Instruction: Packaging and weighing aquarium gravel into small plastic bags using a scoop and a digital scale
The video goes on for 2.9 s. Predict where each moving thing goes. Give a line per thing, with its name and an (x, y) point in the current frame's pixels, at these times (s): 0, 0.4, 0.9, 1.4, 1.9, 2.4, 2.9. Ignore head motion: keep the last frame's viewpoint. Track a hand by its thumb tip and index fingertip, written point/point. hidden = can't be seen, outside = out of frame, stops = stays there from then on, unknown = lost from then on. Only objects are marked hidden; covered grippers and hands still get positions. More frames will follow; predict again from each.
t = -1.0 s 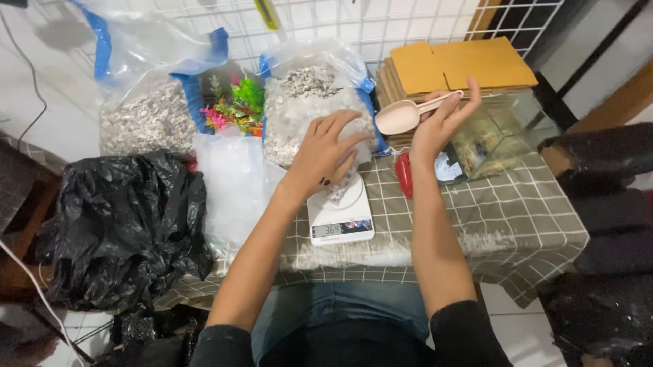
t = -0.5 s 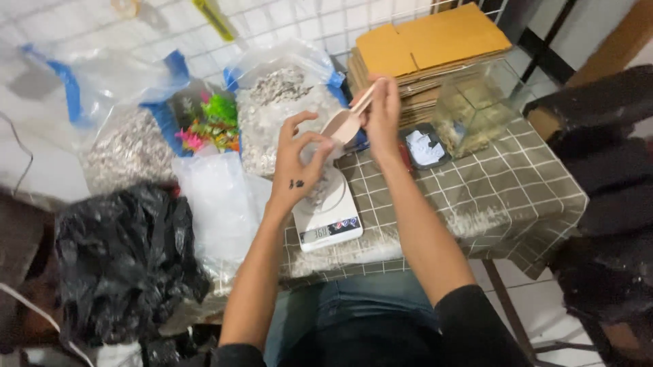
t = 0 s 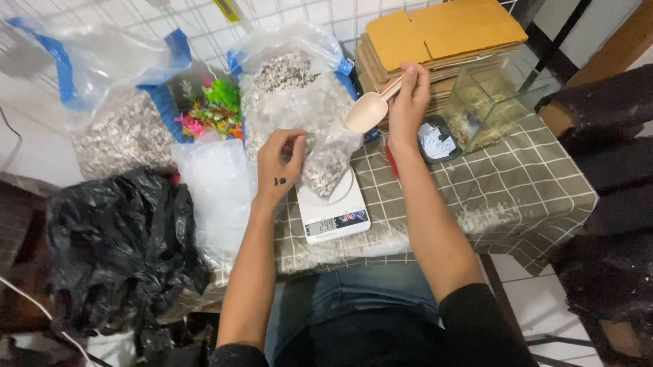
pale pink plastic scoop: (371, 107) (368, 110) (365, 109) (377, 111) (349, 122) (343, 124) (339, 131)
left hand: (302, 139)/(306, 136) (311, 145)/(317, 143) (318, 134)/(320, 129) (347, 127)/(330, 125) (318, 116)/(313, 93) (305, 155)/(312, 140) (300, 155)/(308, 139)
right hand: (413, 69)/(402, 68) (408, 70)/(392, 66) (408, 74)/(395, 69) (429, 80)/(415, 72) (379, 79)/(367, 78) (372, 82)/(357, 95) (349, 94)/(341, 110)

